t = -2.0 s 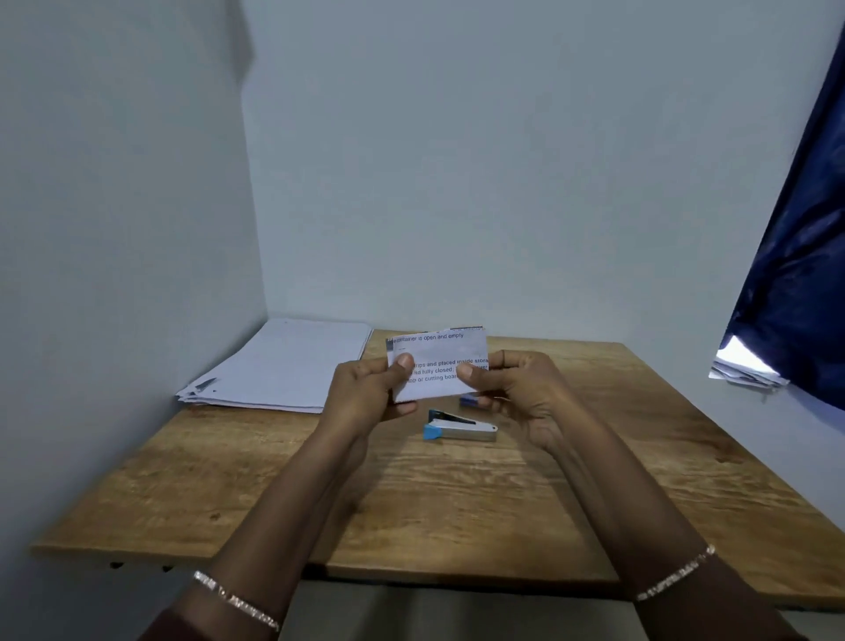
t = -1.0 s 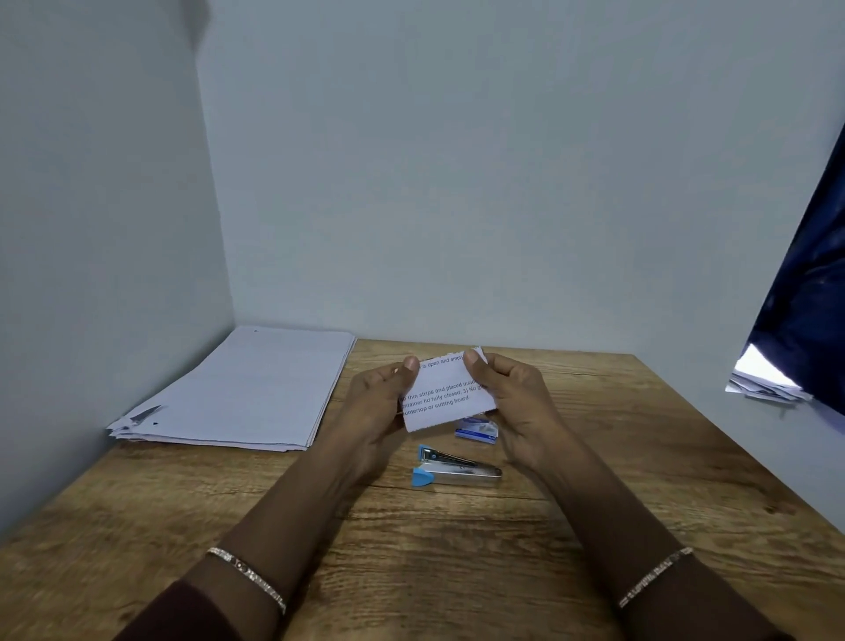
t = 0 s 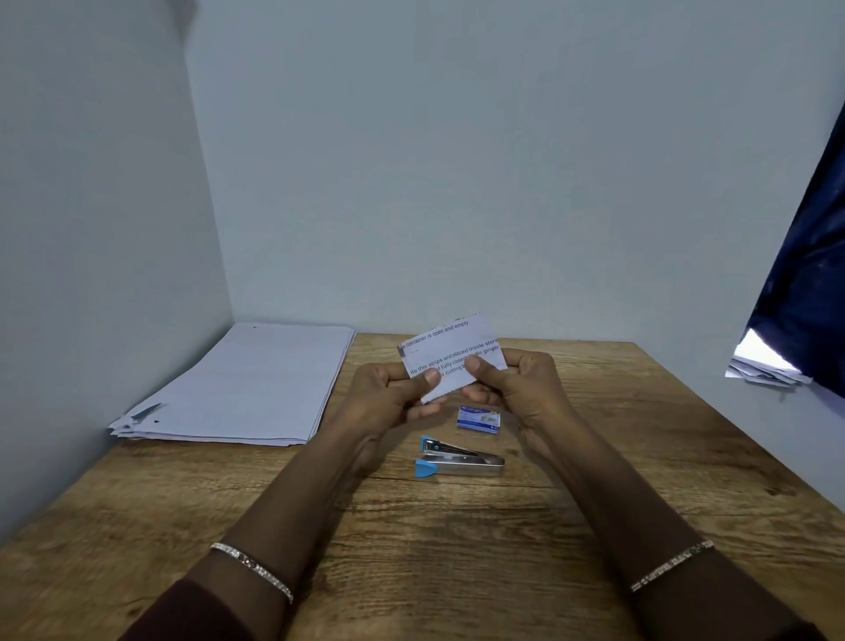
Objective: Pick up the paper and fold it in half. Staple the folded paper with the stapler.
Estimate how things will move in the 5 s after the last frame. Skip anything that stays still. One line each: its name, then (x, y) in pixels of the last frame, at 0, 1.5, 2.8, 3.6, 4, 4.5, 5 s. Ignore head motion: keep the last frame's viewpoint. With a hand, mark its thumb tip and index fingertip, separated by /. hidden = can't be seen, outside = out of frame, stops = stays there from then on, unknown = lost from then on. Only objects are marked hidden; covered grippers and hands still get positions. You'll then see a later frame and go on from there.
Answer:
folded white printed paper: (452, 354) (444, 322) (438, 334) (447, 342) (447, 341) (451, 343) (465, 342)
small metal stapler with blue tips: (457, 460) (447, 376) (507, 382) (499, 386) (501, 385) (503, 383) (508, 385)
left hand: (438, 372)/(443, 366) (423, 346)/(433, 351) (424, 357)/(431, 351) (435, 379)/(438, 366) (435, 381)/(440, 364) (420, 373)/(416, 349) (436, 368)/(441, 358)
right hand: (466, 360)/(465, 356) (438, 380)/(436, 363) (458, 357)/(477, 365) (451, 357)/(456, 360) (454, 355)/(458, 356) (458, 358)/(463, 375) (462, 356)/(468, 365)

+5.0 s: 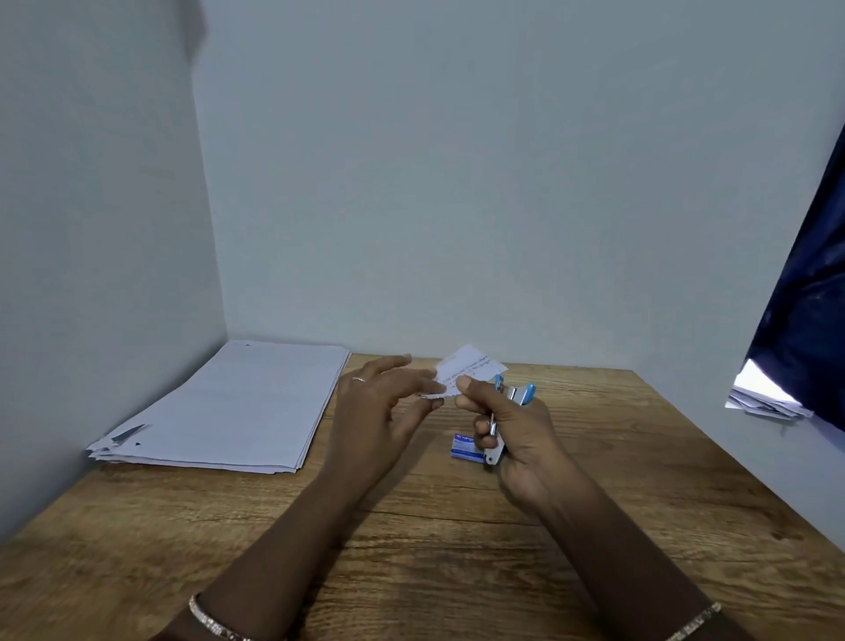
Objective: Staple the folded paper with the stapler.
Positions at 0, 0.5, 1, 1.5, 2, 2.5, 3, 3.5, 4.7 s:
folded white printed paper: (462, 370) (438, 401) (436, 406) (433, 387) (423, 367) (438, 364) (443, 358) (426, 359) (430, 414)
small metal stapler with blue tips: (506, 415) (496, 383) (493, 387) (484, 394) (486, 409) (457, 430) (463, 421) (460, 419) (484, 391)
left hand: (432, 396)/(437, 386) (415, 376)/(428, 379) (415, 374)/(427, 386) (416, 394)/(417, 404) (411, 389)/(404, 380) (423, 381)/(419, 357) (426, 378)/(423, 359) (415, 376)/(416, 360) (430, 384)/(433, 389)
right hand: (459, 384)/(465, 393) (461, 374)/(474, 358) (457, 382)/(459, 376) (446, 391)/(450, 384) (439, 392)/(464, 406) (430, 413)/(430, 399) (441, 402)/(434, 394) (443, 382)/(429, 397) (442, 389)/(450, 391)

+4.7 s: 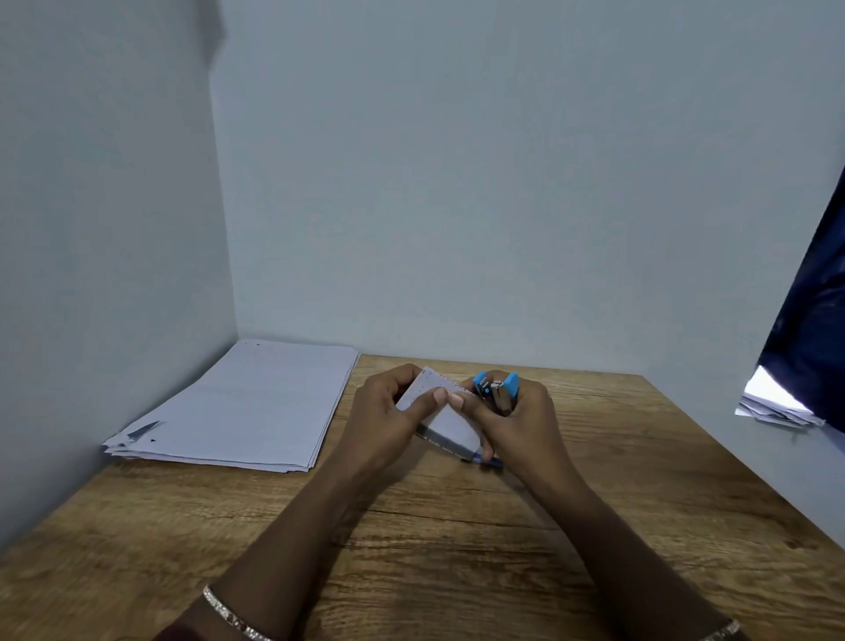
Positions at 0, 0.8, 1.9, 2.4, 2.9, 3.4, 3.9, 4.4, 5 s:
folded white printed paper: (442, 415) (442, 414) (426, 369) (440, 371) (447, 369) (432, 371) (434, 378) (433, 402) (442, 414)
small metal stapler with blue tips: (496, 393) (499, 390) (483, 430) (473, 425) (479, 425) (475, 425) (478, 409) (492, 399) (504, 393)
left hand: (443, 385)/(445, 390) (439, 386)/(445, 388) (419, 384)/(425, 379) (434, 385)/(440, 382) (437, 386)/(447, 383) (428, 384)/(436, 377) (429, 392)/(421, 375) (446, 380)/(432, 360) (423, 382)/(438, 400)
right hand: (454, 390)/(462, 392) (461, 387)/(459, 374) (456, 386)/(449, 402) (455, 397)/(442, 395) (462, 399)/(450, 400) (452, 390)/(446, 402) (458, 412)/(451, 399) (457, 391)/(458, 389) (472, 389)/(462, 379)

